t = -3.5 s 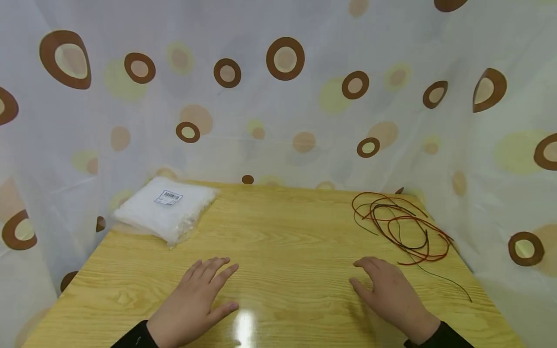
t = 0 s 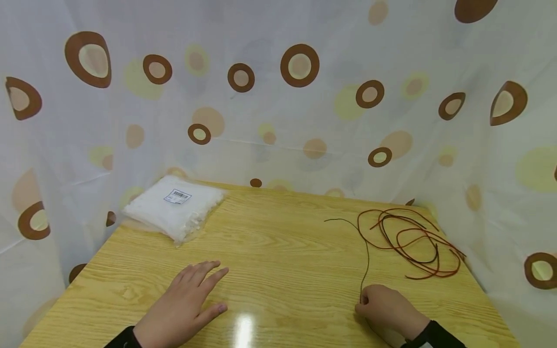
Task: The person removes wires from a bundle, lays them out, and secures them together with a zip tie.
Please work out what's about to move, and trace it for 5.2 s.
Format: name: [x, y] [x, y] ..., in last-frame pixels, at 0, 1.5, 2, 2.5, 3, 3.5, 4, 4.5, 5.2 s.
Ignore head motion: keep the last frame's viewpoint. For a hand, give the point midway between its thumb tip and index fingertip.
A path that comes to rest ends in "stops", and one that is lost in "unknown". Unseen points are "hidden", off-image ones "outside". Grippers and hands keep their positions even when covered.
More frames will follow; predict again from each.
thin green wire: [362, 288] [373, 280] [380, 275] [339, 284] [293, 279] [292, 287] [290, 288] [294, 295] [294, 295]
left hand: [237, 283] [234, 285] [234, 285] [233, 285] [227, 282] [229, 286] [234, 293] [232, 291] [226, 291]
right hand: [365, 303] [370, 247] [375, 253] [326, 258] [273, 255] [264, 253] [332, 262] [389, 335] [392, 344]

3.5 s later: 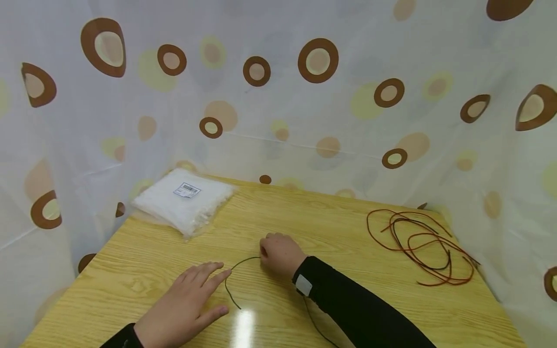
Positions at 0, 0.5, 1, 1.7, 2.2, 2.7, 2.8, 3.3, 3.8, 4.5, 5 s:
thin green wire: [301, 288] [300, 289] [304, 297] [304, 296] [305, 294] [290, 293] [290, 293] [288, 288] stops
left hand: [240, 285] [244, 292] [241, 289] [235, 290] [213, 285] [194, 272] [192, 272] [191, 270] [192, 269] stops
right hand: [274, 252] [344, 265] [401, 343] outside [402, 339] [412, 319] [413, 316] [411, 307] stops

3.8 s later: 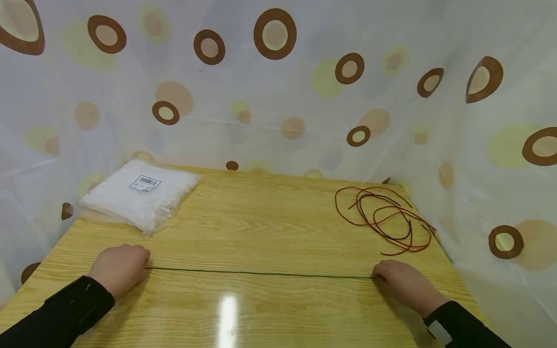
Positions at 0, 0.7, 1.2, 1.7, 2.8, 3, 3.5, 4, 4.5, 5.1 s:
red wire: [368, 191] [368, 191] [368, 191] [368, 191] [368, 191] [368, 191] [368, 191] [368, 191] [368, 195] [380, 199]
left hand: [156, 267] [160, 265] [160, 265] [164, 266] [213, 275] [212, 276] [209, 278] stops
right hand: [376, 277] [376, 281] [376, 280] [377, 280] [345, 279] [349, 269] [370, 233] [371, 226] [371, 223] [384, 204]

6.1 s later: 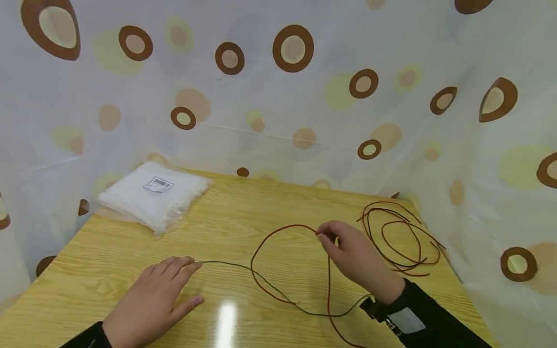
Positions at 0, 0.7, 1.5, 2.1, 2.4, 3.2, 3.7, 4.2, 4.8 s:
red wire: [319, 234] [273, 261] [275, 262] [278, 249] [279, 253] [274, 256] [269, 280] [270, 291] [271, 278]
left hand: [213, 278] [234, 286] [264, 326] [235, 301] [209, 290] [191, 286] [179, 281] stops
right hand: [321, 235] [282, 256] [340, 330] [349, 323] [362, 316] [375, 308] [381, 306] stops

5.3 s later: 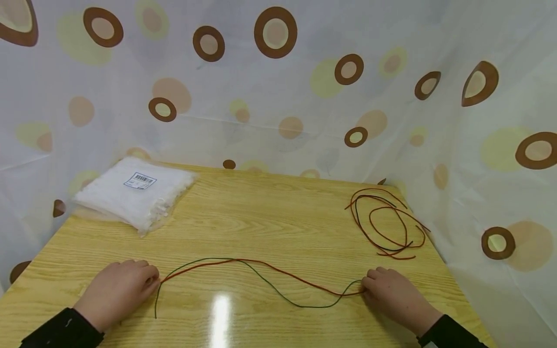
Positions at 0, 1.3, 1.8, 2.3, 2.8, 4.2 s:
red wire: [356, 220] [356, 220] [356, 220] [350, 203] [353, 203] [357, 215]
left hand: [172, 282] [197, 270] [195, 271] [190, 270] [186, 269] [198, 270]
right hand: [366, 290] [367, 243] [358, 214] [354, 208] [357, 210] [360, 217]

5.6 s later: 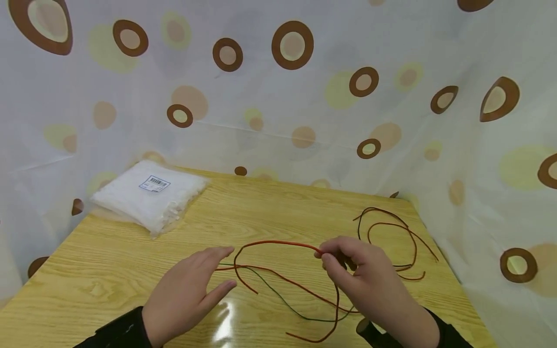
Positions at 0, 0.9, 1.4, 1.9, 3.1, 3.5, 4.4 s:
red wire: [319, 250] [264, 263] [258, 267] [257, 268] [262, 276] [259, 283] [263, 290]
left hand: [245, 263] [210, 285] [201, 293] [202, 298] [201, 287] [190, 284] [184, 276]
right hand: [322, 253] [279, 267] [299, 292] [330, 342] [344, 320] [354, 319] [361, 310]

